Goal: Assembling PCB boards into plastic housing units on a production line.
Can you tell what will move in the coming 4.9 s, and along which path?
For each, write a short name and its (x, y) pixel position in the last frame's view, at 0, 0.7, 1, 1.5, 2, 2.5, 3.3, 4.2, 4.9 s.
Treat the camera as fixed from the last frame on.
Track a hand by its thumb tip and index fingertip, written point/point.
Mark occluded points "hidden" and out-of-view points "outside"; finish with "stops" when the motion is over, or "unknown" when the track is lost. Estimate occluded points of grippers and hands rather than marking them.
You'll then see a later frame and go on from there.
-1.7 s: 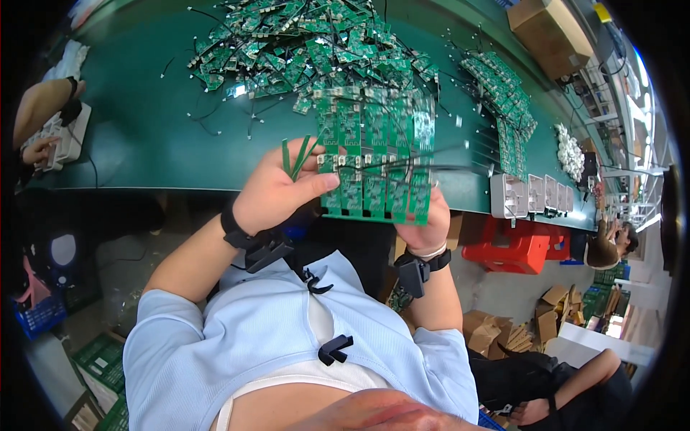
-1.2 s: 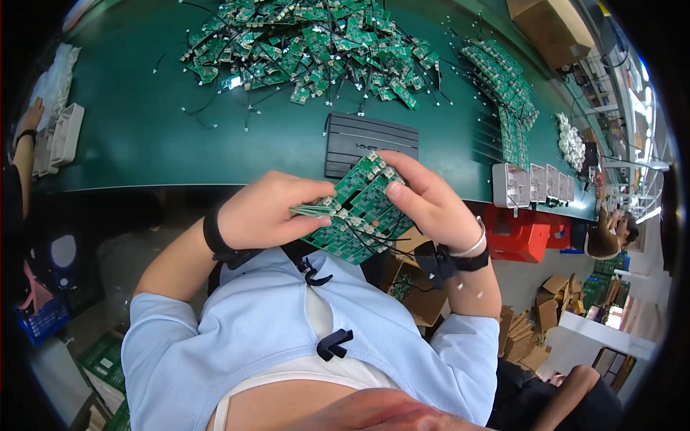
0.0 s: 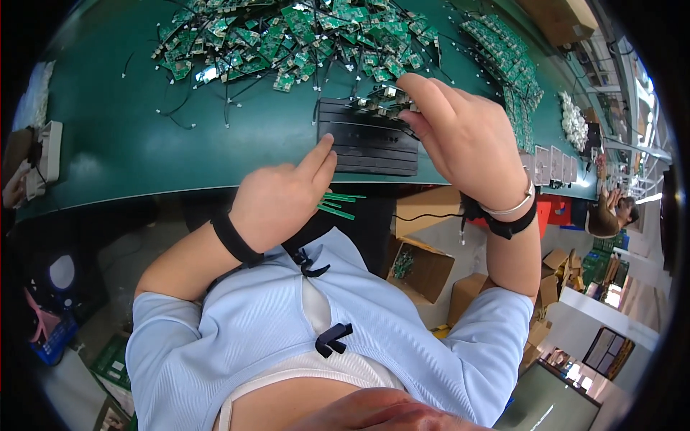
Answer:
green circuit board panel with wires: (386, 102) (378, 107) (402, 118) (359, 110) (377, 67) (410, 121) (422, 288) (402, 264) (402, 264)
bunch of thin green board strips: (339, 205) (337, 209) (339, 208) (337, 210) (342, 203) (375, 104) (459, 282) (455, 277) (338, 191)
left hand: (306, 188)/(324, 158) (312, 189)/(323, 161) (313, 188)/(323, 160) (315, 191)/(322, 163) (321, 184)/(322, 158) (416, 147)/(419, 102) (451, 296)/(458, 279) (448, 288)/(442, 276) (352, 210)/(360, 182)
right hand: (414, 117)/(404, 88) (404, 114)/(392, 88) (429, 120)/(416, 94) (388, 108)/(376, 82) (385, 33)/(394, 21) (488, 127)/(505, 101) (473, 310)/(476, 313) (459, 302)/(460, 304) (482, 125)/(496, 108)

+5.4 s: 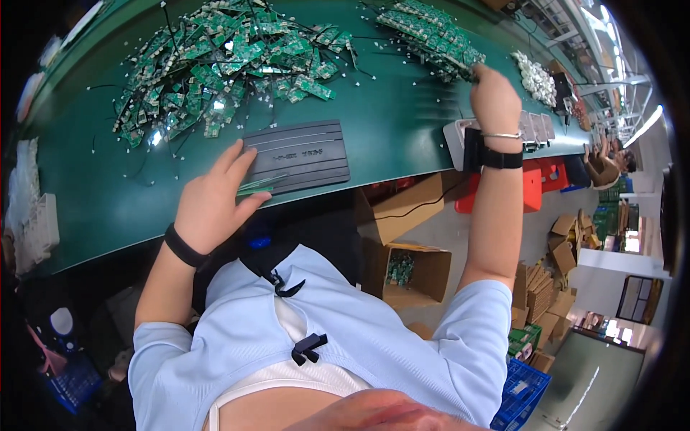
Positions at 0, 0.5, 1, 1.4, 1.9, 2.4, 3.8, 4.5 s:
bunch of thin green board strips: (259, 186) (262, 200) (259, 197) (208, 134) (229, 164) (252, 215) (280, 228) (286, 225)
green circuit board panel with wires: (458, 65) (466, 40) outside (360, 117) (335, 132) (386, 130) (272, 115) (347, 64)
left hand: (260, 197)/(251, 153) (256, 204)/(251, 153) (257, 199)/(247, 149) (232, 139)/(255, 133) (280, 171)/(284, 159) (239, 218)/(239, 181) (262, 217)/(263, 189) (261, 214)/(262, 187)
right hand: (478, 84)/(474, 70) (515, 40)/(497, 20) (545, 6)/outside (424, 120)/(415, 122) (409, 147)/(410, 112) (411, 107)/(408, 80) (278, 108)/(262, 93) (343, 33)/(356, 23)

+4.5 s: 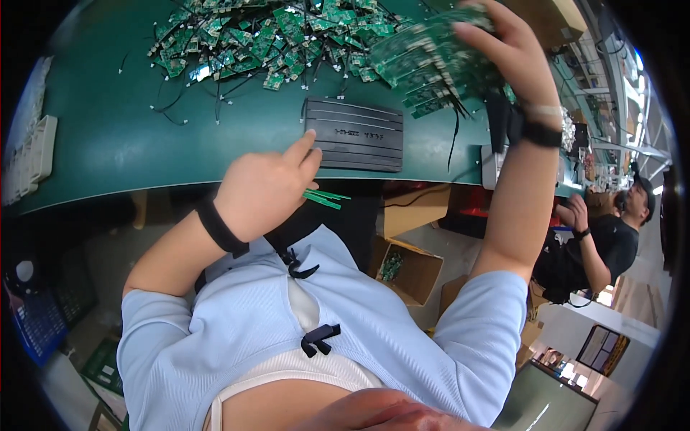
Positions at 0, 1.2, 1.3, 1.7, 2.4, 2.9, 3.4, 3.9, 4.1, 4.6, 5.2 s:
bunch of thin green board strips: (323, 198) (322, 217) (324, 223) (306, 193) (334, 187) (349, 187) (326, 197) (319, 201) (311, 206) (315, 207) (277, 172)
green circuit board panel with wires: (434, 62) (349, 199) (348, 203) (420, 161) (402, 172) (394, 144) (358, 138) (365, 134) (348, 124) (345, 115) (380, 91)
left hand: (298, 181)/(307, 154) (315, 213)/(333, 204) (318, 216)/(336, 204) (302, 185)/(304, 151) (325, 183)/(340, 123) (329, 193)/(323, 185) (312, 188)/(306, 179) (313, 185)/(307, 163) (305, 188)/(303, 158) (303, 187)/(303, 161) (301, 171)/(298, 120)
right hand: (452, 38)/(459, 32) (368, 208)/(371, 170) (369, 211)/(370, 179) (446, 160)/(454, 143) (435, 172)/(448, 153) (429, 139)/(436, 124) (390, 132)/(391, 113) (389, 129)/(390, 108) (363, 108)/(365, 85) (349, 90)/(368, 66) (383, 35)/(387, 40)

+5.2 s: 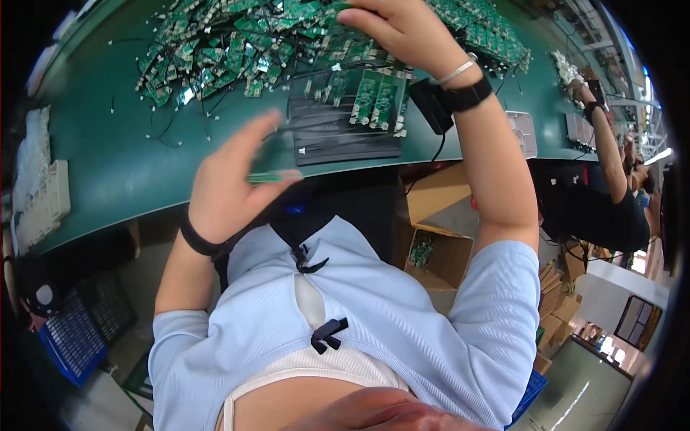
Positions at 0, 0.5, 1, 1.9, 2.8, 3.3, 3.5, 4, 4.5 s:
bunch of thin green board strips: (267, 178) (429, 141) (461, 249) (453, 272) (382, 210) (299, 152) (302, 151) (317, 128) (330, 111)
green circuit board panel with wires: (361, 75) (493, 192) (467, 267) (462, 278) hidden hidden hidden hidden hidden
black slotted block: (345, 124) (345, 124) (345, 124) (345, 124) (345, 124) (340, 125) (346, 116) (330, 90) (337, 103)
left hand: (292, 173)/(281, 122) (449, 193)/(455, 163) (455, 272)/(447, 261) (446, 281)/(442, 267) (392, 230)/(396, 201) (311, 160)/(285, 122) (315, 162)/(289, 120) (329, 148)/(292, 85) (342, 136)/(319, 97)
right hand: (347, 17)/(357, 21) (535, 163)/(536, 149) (499, 269)/(499, 270) (482, 289)/(476, 290) (462, 206)/(462, 195) (386, 142)/(399, 114) (390, 130)/(393, 105) (375, 112)/(370, 61) (390, 125)/(384, 73)

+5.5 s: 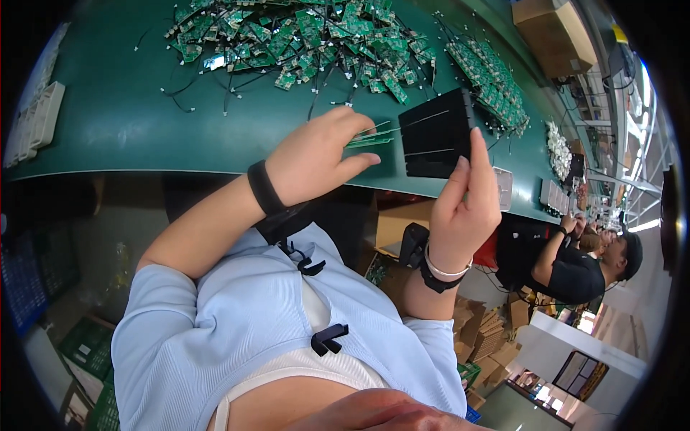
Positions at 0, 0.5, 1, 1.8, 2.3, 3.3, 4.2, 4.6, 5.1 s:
bunch of thin green board strips: (370, 137) (377, 131) (390, 80) (439, 145) (349, 79) (271, 84) (380, 121) (440, 234) hidden
black slotted block: (437, 135) (421, 133) (429, 133) (448, 130) (474, 115) (433, 50) stops
white plastic housing with circuit board: (503, 189) (503, 189) (503, 189) (503, 189) (503, 189) (503, 189) (528, 188) stops
left hand: (373, 158)/(366, 135) (385, 157)/(374, 131) (401, 111)/(381, 92) (435, 154)/(436, 143) (366, 82)/(368, 86) (290, 86)/(309, 109) (396, 114)/(418, 136) (439, 246)/(438, 242) (318, 207)/(326, 184)
right hand: (465, 163)/(475, 131) (446, 167)/(455, 126) (457, 161)/(467, 128) (458, 166)/(473, 138) (483, 155)/(482, 139) (447, 80)/(432, 70) (511, 184)/(515, 181) (404, 246)/(403, 237) (413, 180)/(415, 168)

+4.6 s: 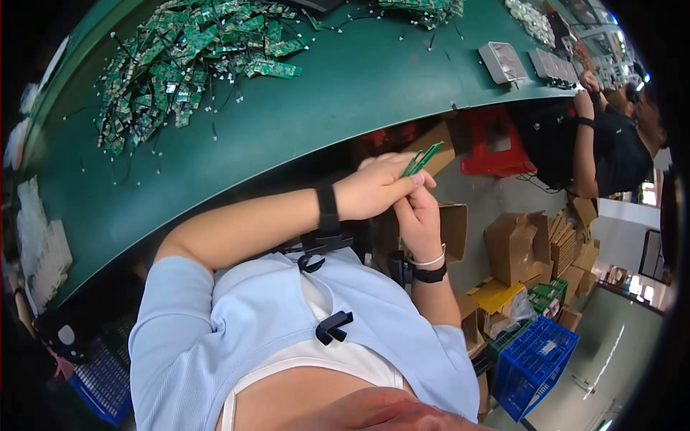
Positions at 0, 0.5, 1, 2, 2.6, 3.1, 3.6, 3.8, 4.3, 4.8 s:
white plastic housing: (58, 248) (58, 248) (58, 248) (126, 214) (161, 192) (157, 185) (162, 187) stops
white plastic housing: (47, 264) (47, 264) (50, 270) (91, 225) (98, 222) stops
small green circuit board with black wire: hidden hidden hidden hidden hidden (209, 131) (205, 140) (207, 139) (199, 127) (189, 121)
left hand: (419, 176)/(425, 171) (254, 204)/(257, 179) (75, 255)/(56, 270) (160, 237)/(125, 230) (185, 226)/(148, 200) (188, 214)/(119, 185) (193, 218)/(125, 184) (195, 218)/(127, 184) (190, 219)/(128, 182) (183, 215)/(126, 175)
right hand: (388, 194)/(385, 184) (401, 119)/(396, 108) (391, 125)/(389, 115) (224, 73)/(219, 53) (212, 34)/(200, 44) (191, 182)/(183, 175) (188, 193)/(178, 187) (192, 195)/(183, 187) (223, 147)/(211, 126) (223, 140)/(193, 139)

